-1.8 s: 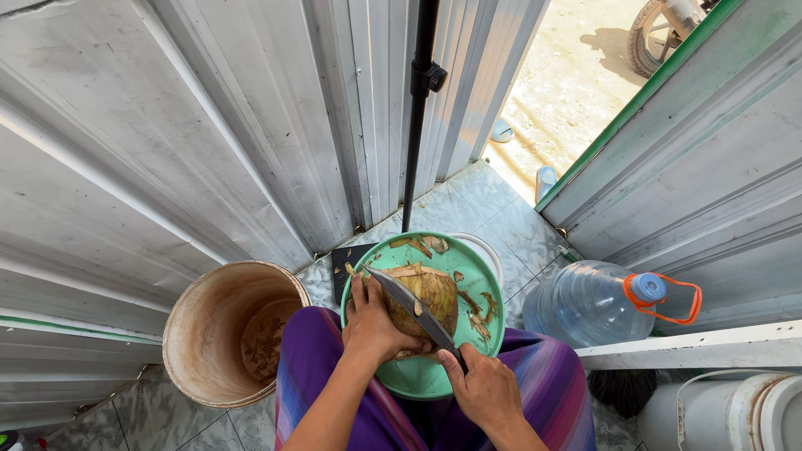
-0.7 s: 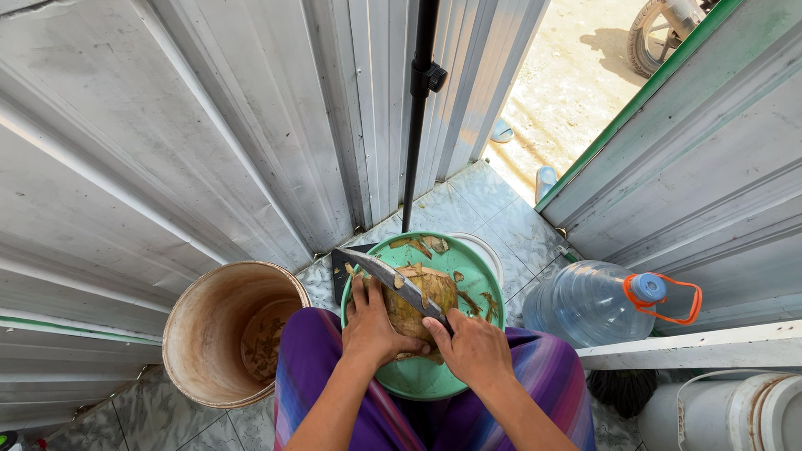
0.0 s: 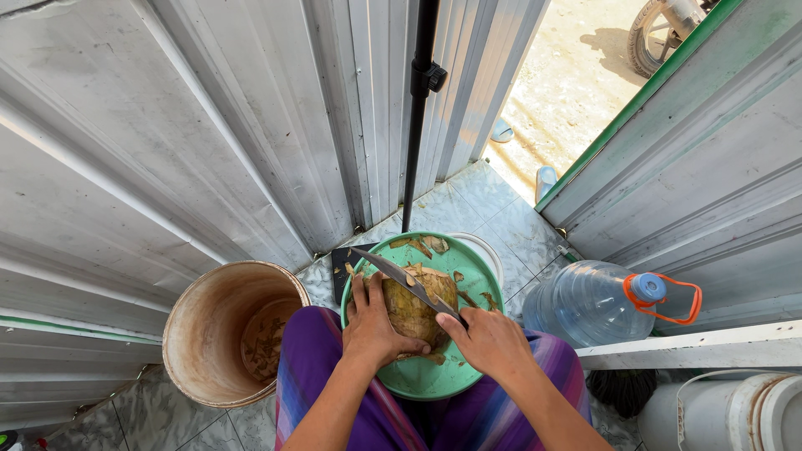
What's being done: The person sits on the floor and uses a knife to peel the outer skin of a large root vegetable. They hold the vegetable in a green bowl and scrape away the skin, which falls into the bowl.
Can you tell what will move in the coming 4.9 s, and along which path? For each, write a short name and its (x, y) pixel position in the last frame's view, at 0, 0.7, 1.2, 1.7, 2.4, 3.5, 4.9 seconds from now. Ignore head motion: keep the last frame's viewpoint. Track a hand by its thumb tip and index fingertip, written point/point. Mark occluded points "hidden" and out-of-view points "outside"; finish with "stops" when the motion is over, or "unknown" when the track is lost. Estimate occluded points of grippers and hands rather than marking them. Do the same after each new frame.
large knife with dark blade: (424, 294) (423, 272) (428, 322) (433, 331) (419, 299) (429, 285) (421, 287)
right hand: (440, 316)/(470, 338) (431, 285)/(457, 299) (436, 348)/(459, 369) (445, 363)/(466, 388) (433, 324)/(458, 336) (443, 302)/(468, 328) (435, 311)/(461, 331)

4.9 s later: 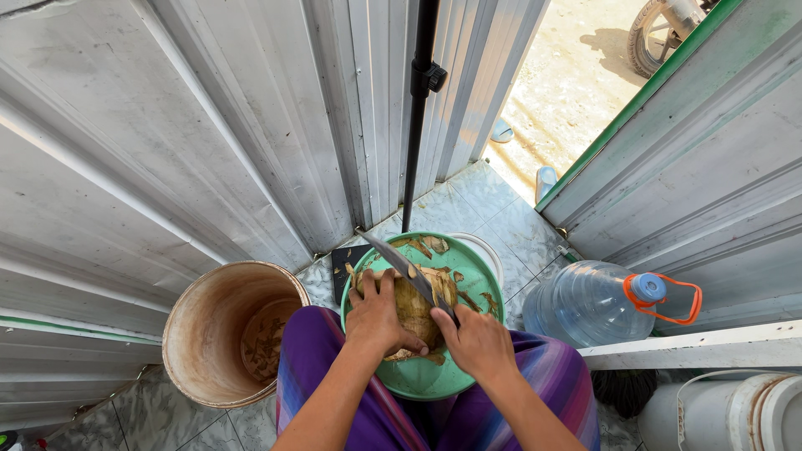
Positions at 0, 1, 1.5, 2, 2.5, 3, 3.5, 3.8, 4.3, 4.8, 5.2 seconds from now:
large knife with dark blade: (422, 287) (424, 274) (430, 260) (439, 288) (436, 278) (438, 301) (427, 306) (430, 309) (440, 319) (427, 291) (430, 277)
right hand: (436, 310)/(462, 331) (435, 291)/(462, 315) (442, 276)/(460, 306) (452, 314)/(469, 343) (451, 299)/(470, 323) (452, 329)/(462, 358) (433, 334)/(448, 359) (437, 337)/(453, 363) (449, 345)/(461, 374) (436, 317)/(454, 341) (443, 295)/(458, 320)

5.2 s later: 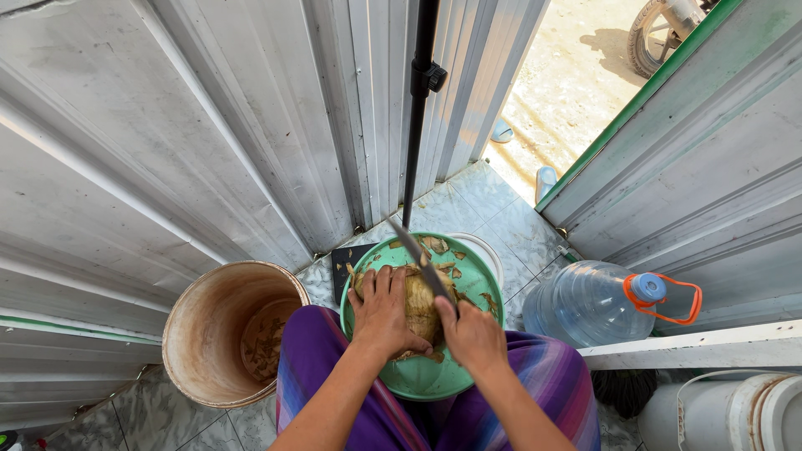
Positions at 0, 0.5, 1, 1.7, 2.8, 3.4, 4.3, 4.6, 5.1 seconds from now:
large knife with dark blade: (430, 277) (441, 313) (430, 290) (435, 293) (430, 270) (436, 284) (452, 298) (432, 264) (481, 313)
left hand: (427, 354)/(401, 268) (428, 356)/(402, 267) (429, 353)/(398, 266) (428, 350)/(396, 266) (427, 354)/(401, 268) (425, 356)/(400, 269) (426, 358)/(402, 269) (426, 358)/(404, 271) (422, 324)/(371, 256)
right hand: (443, 295)/(458, 321) (452, 339)/(469, 369) (439, 312)/(460, 341) (447, 317)/(466, 347) (446, 289)/(467, 314) (454, 304)/(478, 334) (471, 314)/(491, 356) (450, 279)/(472, 316) (486, 345)/(489, 368)

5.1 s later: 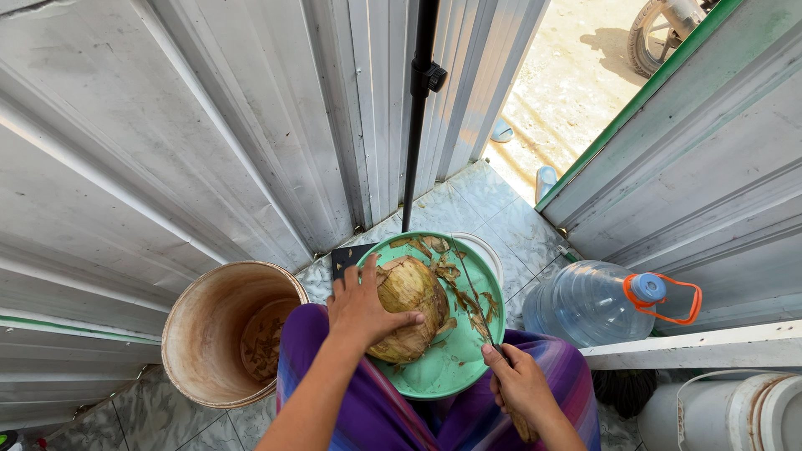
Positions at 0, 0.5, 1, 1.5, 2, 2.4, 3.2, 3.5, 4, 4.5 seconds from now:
large knife with dark blade: (480, 313) (449, 309) (426, 309) (429, 308) (433, 305) (441, 308) (435, 300) (439, 302) (452, 312) (477, 310)
large round yellow-brown root vegetable: (403, 308) (416, 329) stops
left hand: (421, 324)/(370, 256) (428, 320)/(374, 287) (402, 296)/(390, 274) (406, 296)/(389, 276) (409, 298)/(390, 277) (408, 298)/(390, 277) (415, 305)/(397, 278) (414, 305)/(397, 278) (414, 304)/(398, 278) (424, 305)/(405, 271)
right hand: (485, 345)/(488, 368) (463, 340)/(461, 356) (440, 334)/(458, 358) (444, 333)/(454, 361) (444, 330)/(460, 357) (452, 331)/(465, 359) (446, 320)/(460, 359) (455, 329)/(465, 365) (467, 340)/(471, 375) (483, 334)/(479, 366)

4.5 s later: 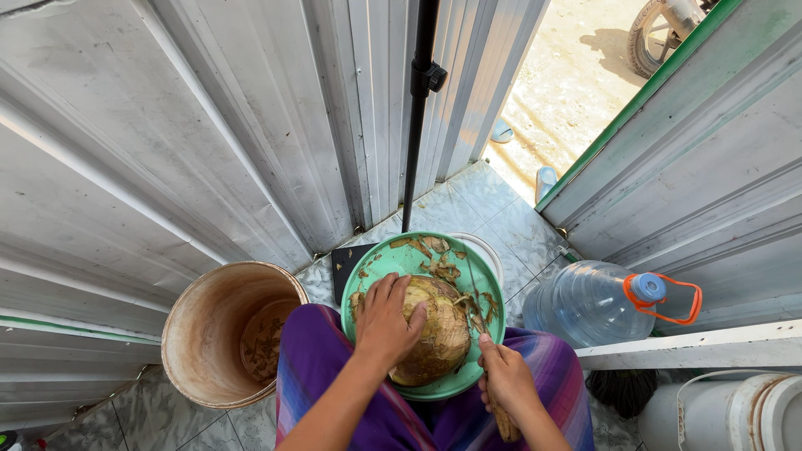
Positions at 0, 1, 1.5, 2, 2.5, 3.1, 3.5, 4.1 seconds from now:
large knife with dark blade: (477, 311) (489, 316) (443, 319) (439, 294) (431, 316) (427, 307) (430, 280) (425, 285)
large round yellow-brown root vegetable: (421, 330) (423, 310) (416, 321) stops
left hand: (425, 305)/(405, 271) (436, 355)/(425, 274) (452, 353)/(399, 276) (445, 345)/(400, 278) (447, 348)/(402, 282) (446, 337)/(397, 280) stops
right hand: (483, 334)/(480, 366) (488, 350)/(483, 373) (456, 352)/(472, 366) (450, 320)/(469, 337) (445, 345)/(470, 369) (442, 333)/(466, 359) (442, 298)/(463, 324) (439, 306)/(458, 330)

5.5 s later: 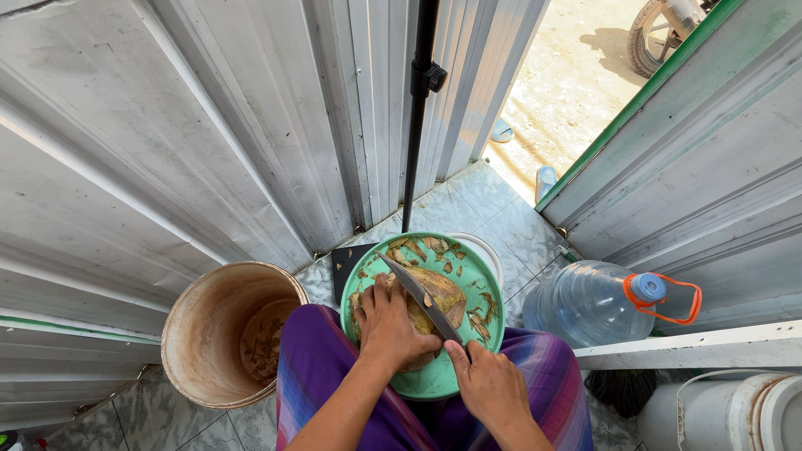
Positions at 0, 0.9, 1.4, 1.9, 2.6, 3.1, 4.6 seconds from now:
large knife with dark blade: (436, 317) (435, 286) (436, 307) (438, 301) (448, 295) (450, 280) (451, 298)
right hand: (449, 344)/(471, 373) (450, 309)/(468, 336) (449, 333)/(465, 360) (450, 324)/(465, 356) (460, 319)/(467, 353) (461, 299)/(469, 339) (464, 317)/(470, 345)

